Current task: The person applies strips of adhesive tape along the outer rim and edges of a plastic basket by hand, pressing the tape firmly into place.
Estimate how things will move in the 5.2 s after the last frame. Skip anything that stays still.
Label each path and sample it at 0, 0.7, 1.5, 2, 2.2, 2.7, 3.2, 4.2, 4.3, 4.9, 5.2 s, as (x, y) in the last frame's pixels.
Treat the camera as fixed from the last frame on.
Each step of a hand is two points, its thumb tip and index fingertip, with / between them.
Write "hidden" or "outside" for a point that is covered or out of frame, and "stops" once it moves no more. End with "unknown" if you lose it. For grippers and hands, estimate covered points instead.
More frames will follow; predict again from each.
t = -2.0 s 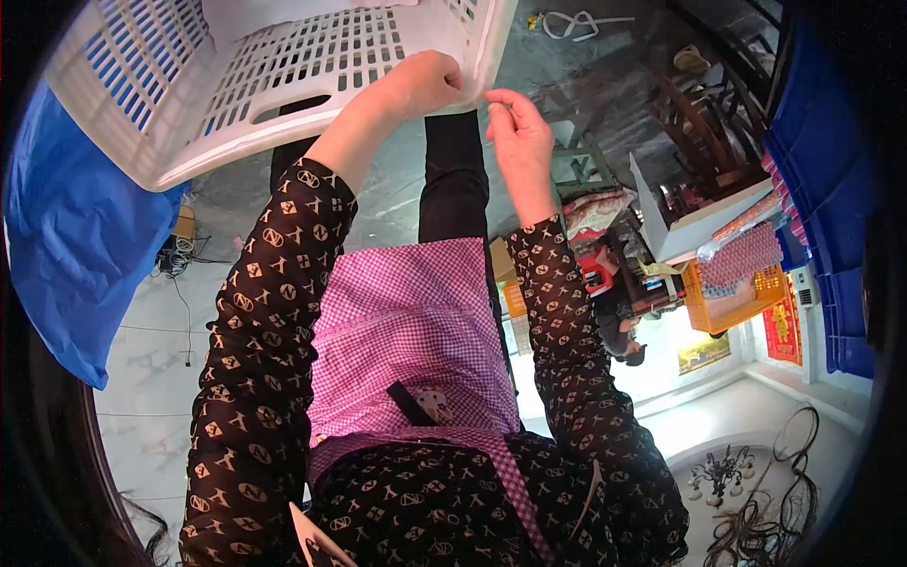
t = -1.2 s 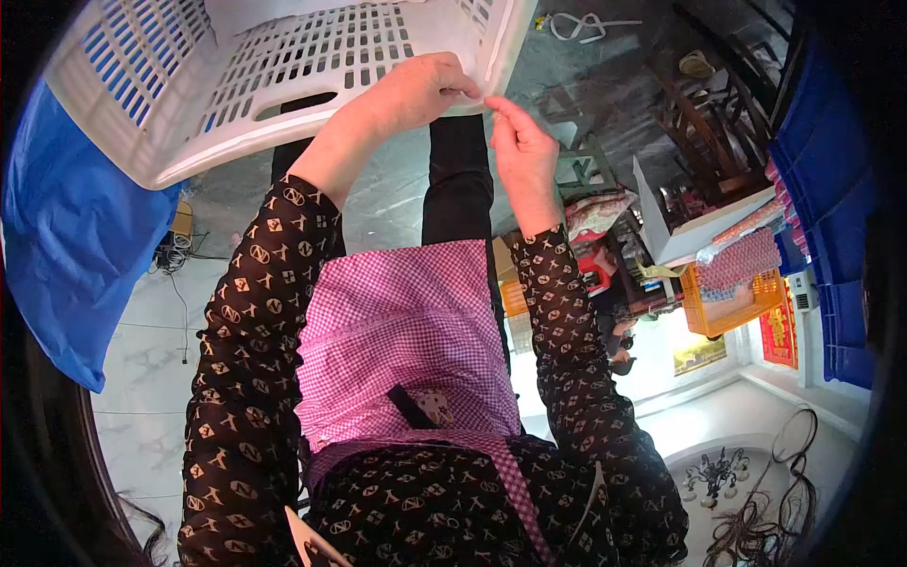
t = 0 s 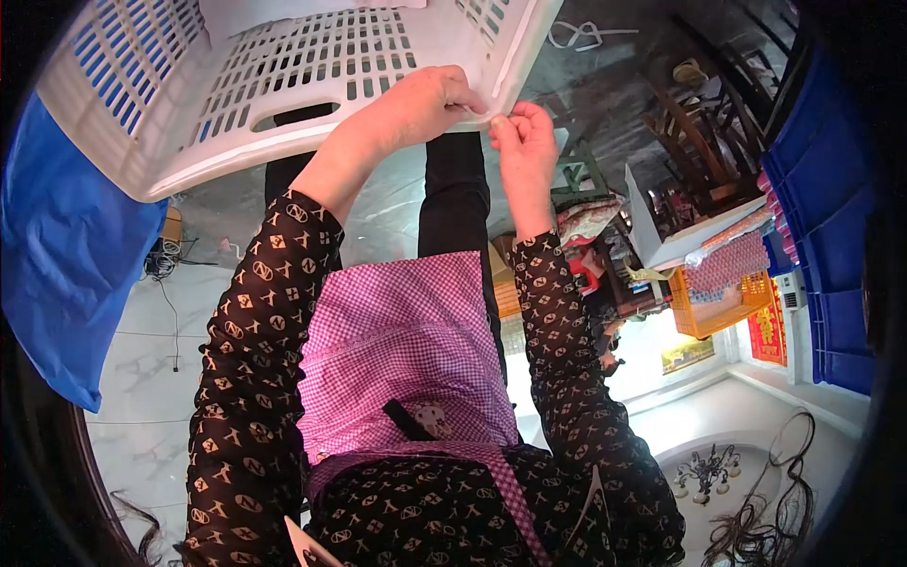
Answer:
white plastic basket: (300, 74) (301, 51) (306, 53) (298, 63) (299, 64) (297, 66) (299, 65) (300, 66) (301, 66) (295, 57) (262, 56)
left hand: (465, 112)/(477, 107) (457, 115)/(477, 111) (450, 117)/(473, 114) (462, 112)/(477, 107) (459, 114)/(480, 109) (457, 111)/(477, 110) (461, 114)/(480, 112) (460, 110)/(480, 106) (460, 115)/(476, 111) (228, 189)/(219, 180) (137, 199)/(142, 195)
right hand: (497, 118)/(507, 107) (501, 119)/(513, 106) (501, 118)/(510, 106) (498, 119)/(509, 109) (496, 118)/(507, 109) (496, 117)/(508, 109) (496, 118)/(508, 109) (498, 116)/(507, 108) (498, 117)/(507, 109) (496, 119)/(505, 107) (203, 137)/(191, 144)

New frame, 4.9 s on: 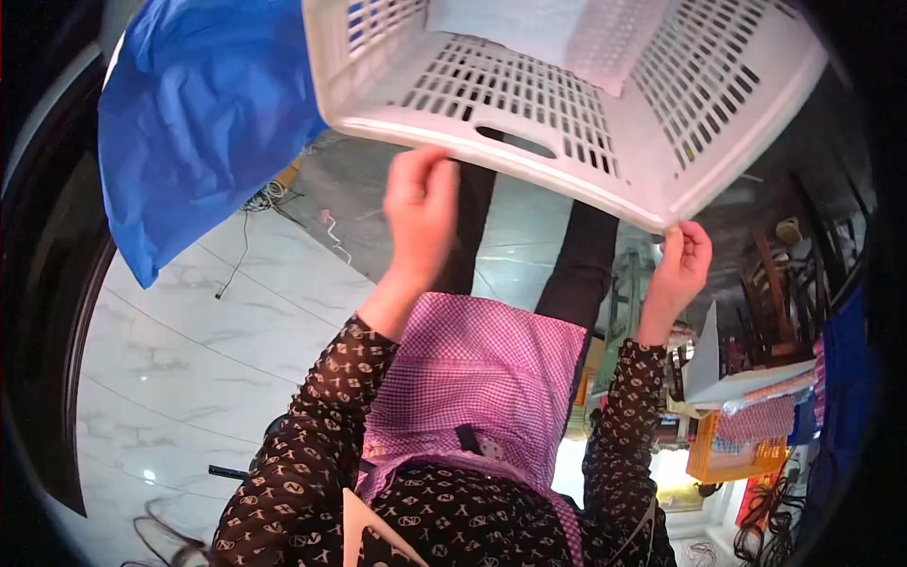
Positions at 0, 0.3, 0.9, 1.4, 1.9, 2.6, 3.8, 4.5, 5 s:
white plastic basket: (539, 92) (528, 76) (497, 64) (503, 70) (504, 75) stops
left hand: (447, 168)/(442, 156) (330, 118)/(328, 119) (331, 117)/(337, 112) unknown
right hand: (673, 229)/(680, 222) (462, 110)/(445, 108) (370, 112)/(348, 112) (372, 118)/(347, 115) (376, 114)/(349, 112) (385, 114)/(351, 112) stops

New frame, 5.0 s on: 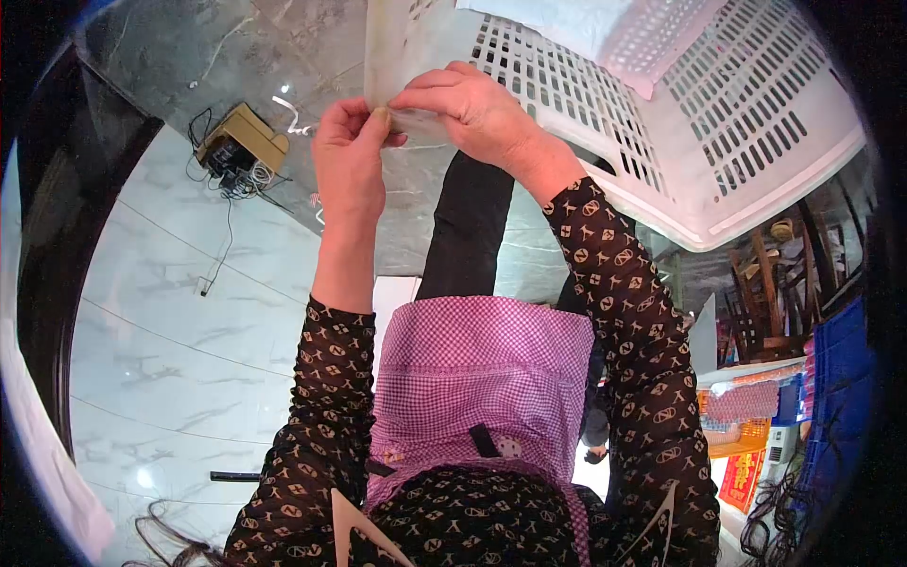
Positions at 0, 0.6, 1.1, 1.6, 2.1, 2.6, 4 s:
white plastic basket: (602, 91) (600, 92) (597, 92) (599, 90) (599, 92) (600, 92) outside
right hand: (443, 106)/(399, 102) (443, 106)/(401, 101) (442, 106)/(400, 100) (440, 107)/(400, 102) (444, 111)/(405, 104) (441, 111)/(401, 103) (436, 123)/(408, 120)

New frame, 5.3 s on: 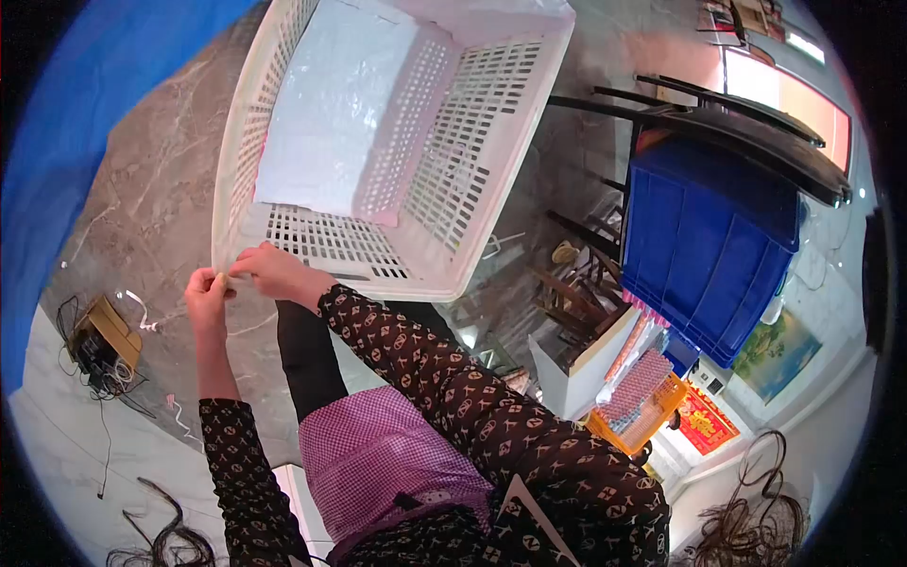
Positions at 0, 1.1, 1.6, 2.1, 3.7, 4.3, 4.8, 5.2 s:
white plastic basket: (383, 149) (348, 233) (348, 243) (344, 248) (314, 248) (339, 241) stops
left hand: (221, 274)/(222, 272) (222, 280)/(208, 271) (421, 295)/(425, 288) (440, 287)/(444, 284) (460, 284)/(453, 285) stops
right hand: (254, 277)/(234, 278) (415, 282)/(411, 276) (476, 277)/(476, 272) (458, 284)/(452, 289) (466, 275)/(461, 273) stops

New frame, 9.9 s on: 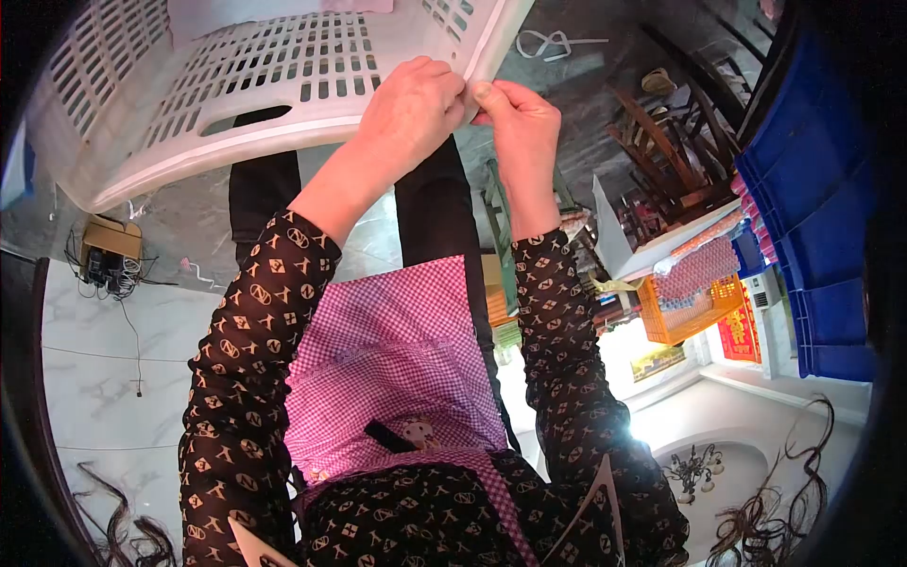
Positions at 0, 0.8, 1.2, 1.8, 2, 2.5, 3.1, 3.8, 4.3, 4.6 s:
white plastic basket: (266, 64) (274, 61) (274, 62) (274, 59) (271, 63) (267, 66) (268, 65) (268, 67) (267, 70) (265, 88)
left hand: (461, 97)/(446, 101) (450, 94)/(449, 87) (461, 98)/(445, 97) (452, 75)/(454, 72) (421, 53)/(426, 54) (400, 60)/(412, 58) (401, 60)/(413, 54) (398, 53)/(411, 49) (385, 59)/(400, 54) (400, 176)/(403, 162)
right hand: (477, 86)/(476, 84) (479, 86)/(476, 83) (479, 86)/(475, 84) (479, 85)/(479, 81) (479, 84)/(478, 80) (483, 84)/(476, 81) (482, 83)/(477, 82) (482, 84)/(480, 81) (483, 84)/(478, 80) (505, 72)/(500, 59)

